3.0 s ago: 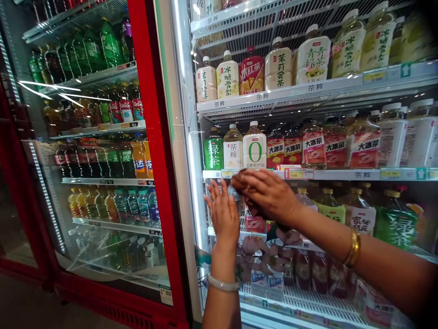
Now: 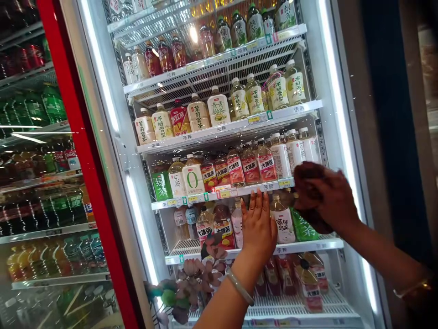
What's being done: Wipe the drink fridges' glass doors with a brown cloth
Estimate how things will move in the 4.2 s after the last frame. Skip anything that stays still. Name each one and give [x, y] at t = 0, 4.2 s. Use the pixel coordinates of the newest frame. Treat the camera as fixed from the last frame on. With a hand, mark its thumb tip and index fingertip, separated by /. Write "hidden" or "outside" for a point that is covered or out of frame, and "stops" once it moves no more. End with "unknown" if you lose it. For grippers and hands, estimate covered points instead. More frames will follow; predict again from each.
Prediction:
brown cloth: [311, 194] [332, 190]
left hand: [268, 217]/[266, 192] [337, 190]/[346, 182]
right hand: [306, 194]/[300, 183] [340, 165]/[334, 149]

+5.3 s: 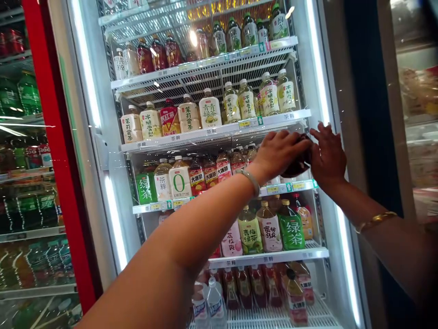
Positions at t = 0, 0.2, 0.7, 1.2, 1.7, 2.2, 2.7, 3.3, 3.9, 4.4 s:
brown cloth: [298, 159] [299, 158] [296, 160] [282, 163] [261, 172] [258, 157] [254, 160] [264, 170] [260, 171] [260, 167]
left hand: [298, 152]/[304, 146] [299, 156]/[303, 149] [296, 160]/[296, 152] [281, 162]/[283, 150] [262, 171]/[267, 157] [262, 162]/[260, 151] [255, 168]/[253, 157] [263, 173]/[263, 163] [265, 188]/[268, 176] [259, 180]/[261, 166]
right hand: [314, 144]/[308, 131] [314, 147]/[308, 132] [310, 149]/[308, 132] [291, 152]/[289, 135] [277, 154]/[273, 142] [275, 158]/[272, 142] [266, 162]/[264, 144] [264, 164]/[262, 145] [261, 166]/[259, 149] [264, 167]/[261, 148]

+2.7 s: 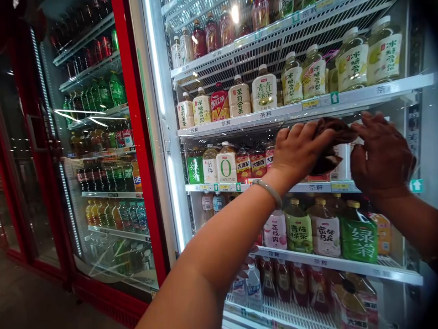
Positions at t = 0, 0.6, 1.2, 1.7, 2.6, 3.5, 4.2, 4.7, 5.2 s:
brown cloth: [330, 144] [346, 158] [338, 158] [341, 153] [344, 191] [318, 166] [285, 176] [285, 184] [280, 180]
left hand: [332, 154]/[328, 141] [345, 162]/[343, 150] [346, 180]/[350, 166] [339, 169]/[340, 153] [343, 200]/[352, 189] [324, 177]/[319, 163] [287, 185]/[282, 173] [285, 189]/[283, 180] [273, 182]/[275, 175]
right hand: [350, 148]/[351, 124] [345, 150]/[348, 125] [340, 152]/[341, 131] [344, 154]/[342, 130] [346, 152]/[340, 131] [327, 164]/[316, 146] [283, 154]/[276, 139] stops

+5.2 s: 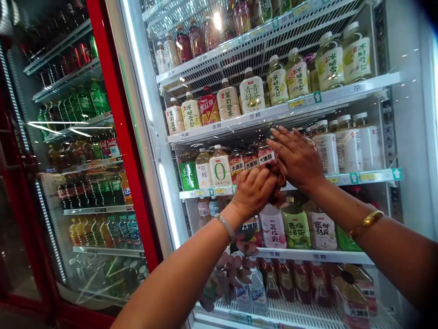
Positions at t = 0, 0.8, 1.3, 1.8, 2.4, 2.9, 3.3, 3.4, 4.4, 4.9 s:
brown cloth: [275, 179] [250, 154] [243, 145] [234, 142] [222, 152] [216, 169] [217, 169] [213, 169] [208, 166] [185, 163]
left hand: [269, 181]/[270, 175] [251, 162]/[248, 153] [246, 156]/[243, 145] [239, 150]/[232, 141] [225, 163]/[219, 152] [212, 172]/[211, 163] [214, 173]/[212, 163] [211, 176]/[211, 167] [204, 176]/[203, 168] [181, 171]/[177, 164]
right hand: [277, 154]/[265, 140] [276, 156]/[263, 146] [276, 157]/[264, 146] [249, 152]/[240, 136] [233, 167]/[224, 156] [233, 169]/[219, 157] [233, 170]/[222, 161] [233, 170]/[222, 162] [233, 174]/[220, 164] [200, 173]/[187, 155]

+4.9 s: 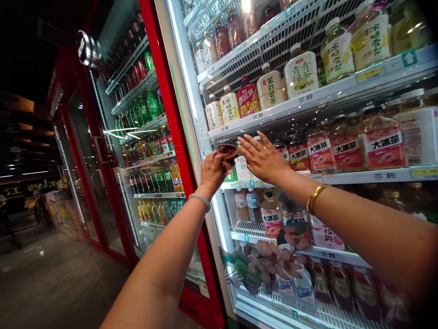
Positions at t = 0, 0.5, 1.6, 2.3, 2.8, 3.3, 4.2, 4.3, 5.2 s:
brown cloth: [227, 154] [221, 159] [234, 149] [251, 168] [272, 190] [316, 192] [369, 214] [386, 206] outside
right hand: [245, 162]/[233, 145] [245, 162]/[235, 147] [239, 174]/[231, 148] [258, 179]/[256, 177] [280, 204]/[277, 202] [316, 203]/[307, 197] [375, 228]/[366, 217] [380, 227]/[372, 209] [426, 239]/[416, 223]

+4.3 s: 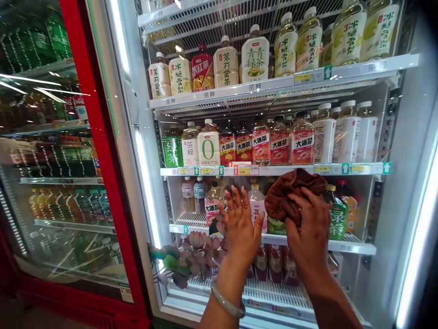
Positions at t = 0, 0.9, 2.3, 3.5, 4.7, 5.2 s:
brown cloth: [293, 196] [321, 207] [357, 213] [298, 208] [361, 217] [367, 221]
left hand: [258, 214]/[243, 189] [264, 228]/[253, 200] [271, 231]/[273, 202] [282, 235]/[281, 205] [294, 243]/[299, 210] [296, 243]/[300, 210]
right hand: [287, 214]/[284, 199] [312, 222]/[309, 210] [338, 223]/[339, 212] [308, 228]/[299, 222] [354, 228]/[351, 219] [367, 230]/[362, 223]

